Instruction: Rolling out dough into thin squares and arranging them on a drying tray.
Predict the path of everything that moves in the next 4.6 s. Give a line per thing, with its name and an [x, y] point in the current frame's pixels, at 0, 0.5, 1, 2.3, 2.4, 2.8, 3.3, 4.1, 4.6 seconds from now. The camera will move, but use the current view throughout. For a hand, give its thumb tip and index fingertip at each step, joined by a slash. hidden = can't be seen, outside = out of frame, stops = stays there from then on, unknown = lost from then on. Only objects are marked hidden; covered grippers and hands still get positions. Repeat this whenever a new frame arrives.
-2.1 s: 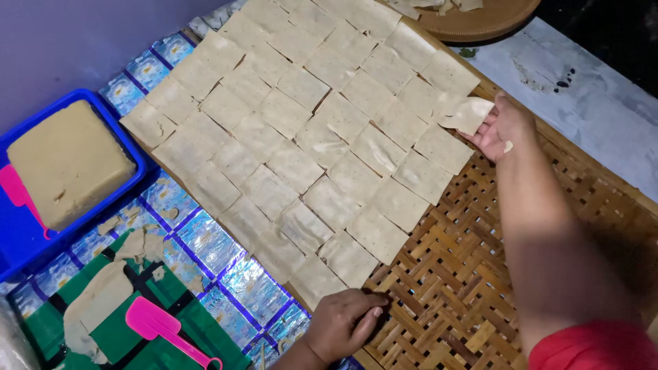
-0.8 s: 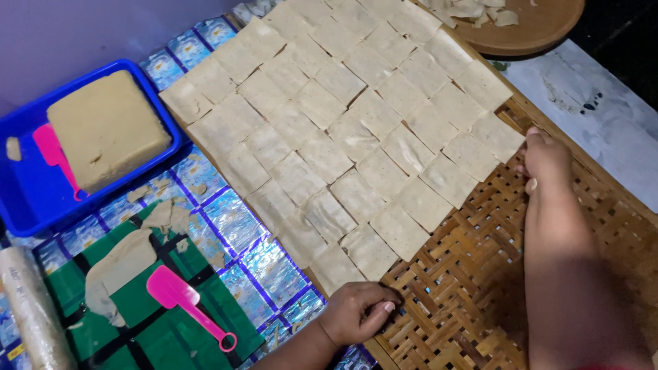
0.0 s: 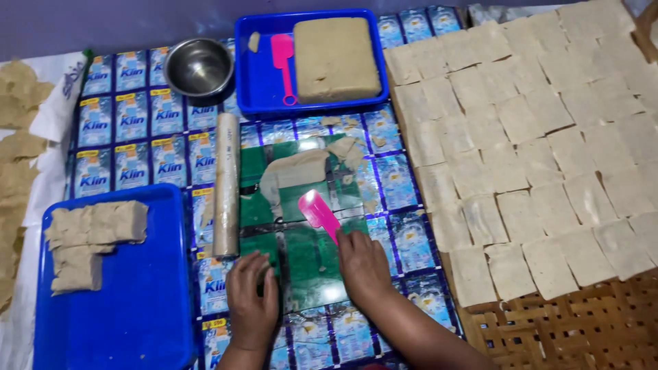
pink plastic spatula: [328, 222] [310, 220] [311, 187] [341, 164] [337, 184] [329, 173] [370, 180] [345, 171] [345, 171]
plastic-wrapped rolling pin: [226, 185] [226, 185] [226, 185] [226, 185] [226, 185] [226, 185] [230, 177] [299, 174] [302, 180]
flattened dough piece: [291, 171] [291, 171] [301, 170] [283, 163] [285, 162] [285, 150] [247, 158] stops
left hand: [272, 274]/[268, 258] [259, 276]/[256, 258] [276, 216]/[280, 202] [268, 192]/[286, 187] [273, 190]/[285, 178] [282, 177]/[297, 167] [245, 208]/[268, 170] [268, 192]/[277, 163] [257, 158]/[253, 166]
right hand: [339, 250]/[339, 231] [327, 229]/[320, 214] [329, 206]/[324, 196] [375, 175]/[364, 169] [364, 193]/[357, 189] [361, 183]/[356, 178] [404, 212]/[387, 187] [313, 142]/[328, 149] [322, 143]/[332, 154]

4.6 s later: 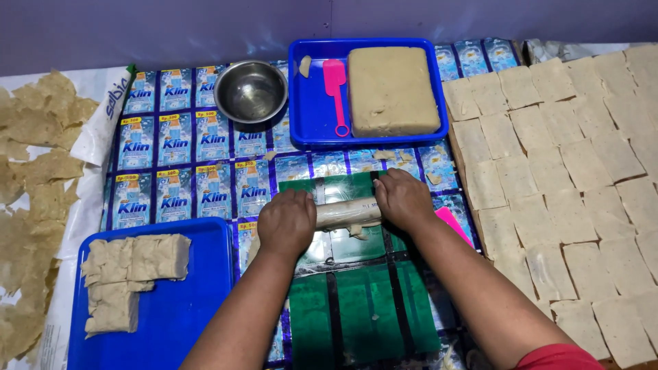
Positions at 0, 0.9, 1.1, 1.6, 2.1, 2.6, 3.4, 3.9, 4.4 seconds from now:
plastic-wrapped rolling pin: [345, 214] [341, 232] [340, 234] [346, 223] [346, 232] [346, 252] [347, 239] [346, 230] [346, 218]
left hand: [310, 197]/[303, 204] [307, 222]/[303, 194] [309, 232]/[302, 204] [309, 195]/[301, 168] [307, 199]/[288, 173] [309, 245]/[303, 219] [309, 215]/[297, 189] [308, 209]/[295, 185] [305, 178]/[288, 154]
right hand: [376, 181]/[384, 193] [369, 207]/[373, 177] [369, 220]/[378, 188] [372, 187]/[376, 158] [378, 187]/[381, 155] [380, 233]/[382, 202] [380, 208]/[387, 177] [379, 202]/[382, 171] [374, 174]/[377, 144]

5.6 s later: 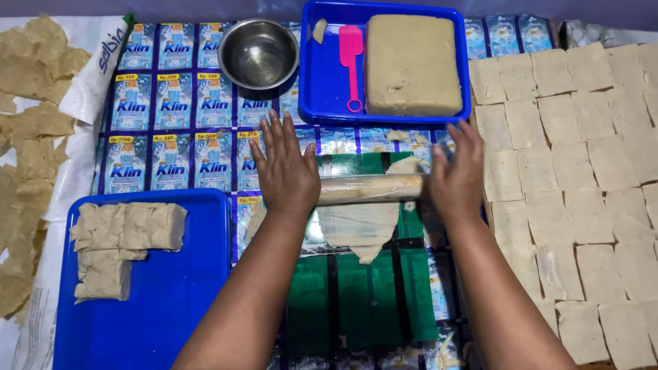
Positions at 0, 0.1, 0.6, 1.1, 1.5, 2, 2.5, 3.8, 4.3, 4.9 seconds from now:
pink plastic spatula: [483, 243] [483, 243] [486, 282] [410, 324] [402, 310] [384, 261] [453, 284] [414, 303] [355, 309] [338, 361]
plastic-wrapped rolling pin: [352, 189] [358, 194] [346, 196] [281, 194] [275, 194] [274, 189] [276, 193] stops
left hand: [311, 144]/[285, 116] [316, 155]/[289, 127] [324, 236]/[297, 211] [291, 244]/[276, 218] [288, 245]/[277, 229] stops
right hand: [434, 148]/[447, 125] [464, 185]/[472, 182] [459, 229]/[476, 221] [402, 264]/[415, 261] [402, 245]/[410, 239] [397, 209]/[407, 200] [435, 224]/[433, 214] [412, 236]/[403, 241] [367, 247]/[369, 249] [364, 275]/[376, 274]

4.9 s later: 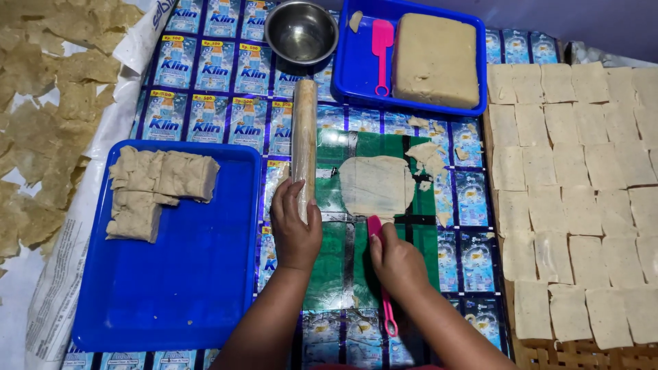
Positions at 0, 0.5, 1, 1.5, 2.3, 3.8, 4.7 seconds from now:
pink plastic spatula: [381, 269] [360, 258] [359, 241] [373, 203] [454, 213] [435, 178] [453, 186]
right hand: [373, 241]/[382, 243] [359, 230]/[367, 225] [360, 206]/[368, 203] [367, 173]/[374, 172] [420, 193]/[418, 180] [436, 178]/[445, 188] [435, 185]/[436, 188]

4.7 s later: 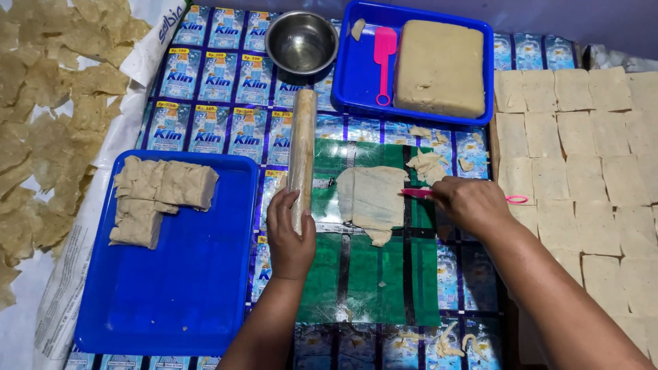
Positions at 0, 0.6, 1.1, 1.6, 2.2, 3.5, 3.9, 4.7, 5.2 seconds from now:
pink plastic spatula: [458, 195] [436, 188] [401, 189] [402, 252] [376, 250] [423, 233] [368, 221] [407, 238] [408, 231]
thin dough square: hidden hidden hidden [378, 211] [378, 211] [378, 211] [356, 232] [349, 211] [427, 260]
left hand: [305, 212]/[300, 194] [303, 211]/[297, 193] [303, 212]/[297, 194] [304, 216]/[294, 194] [304, 217]/[294, 195] [356, 222]/[362, 206] [338, 198]/[365, 204] [349, 198]/[346, 196] [408, 234]/[413, 235]
right hand: [438, 194]/[440, 197] [413, 192]/[418, 190] [380, 190]/[384, 187] [402, 264]/[401, 266] [377, 268]/[379, 268] [423, 236]/[416, 251] [384, 255]/[387, 225] [407, 247]/[397, 241] [491, 268]/[446, 253]

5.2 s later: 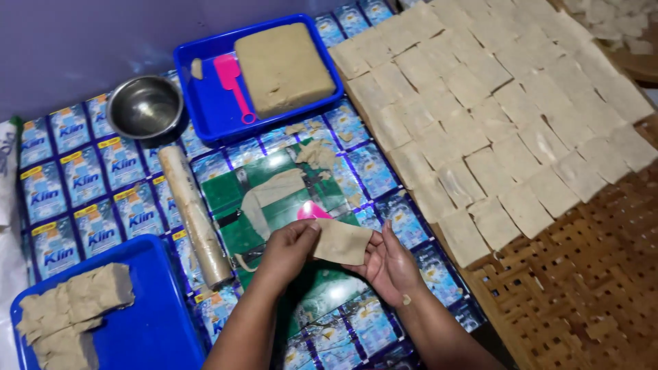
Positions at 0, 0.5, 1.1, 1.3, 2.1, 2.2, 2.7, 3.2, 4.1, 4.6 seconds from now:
pink plastic spatula: [315, 213] [315, 213] [315, 213] [315, 213] [315, 213] [315, 213] [315, 213] [328, 232] [310, 208] [379, 208]
flattened dough piece: [269, 193] [269, 193] [269, 193] [269, 193] [269, 193] [269, 193] [269, 193] [269, 193] [295, 188] [297, 192]
thin dough square: [341, 243] [474, 250] [647, 180] outside outside outside outside hidden hidden hidden
left hand: [312, 229]/[321, 228] [451, 239]/[452, 236] [627, 157]/[630, 154] outside [655, 115]/[653, 111] [635, 135]/[636, 128] [451, 242]/[465, 227] [302, 282]/[261, 259] [283, 273]/[278, 260] [303, 231]/[294, 200]
right hand: [390, 223]/[352, 229] [531, 251]/[499, 246] outside outside outside outside [487, 228]/[477, 221] [351, 253]/[344, 236] [320, 220]/[312, 216] [383, 216]/[380, 199]

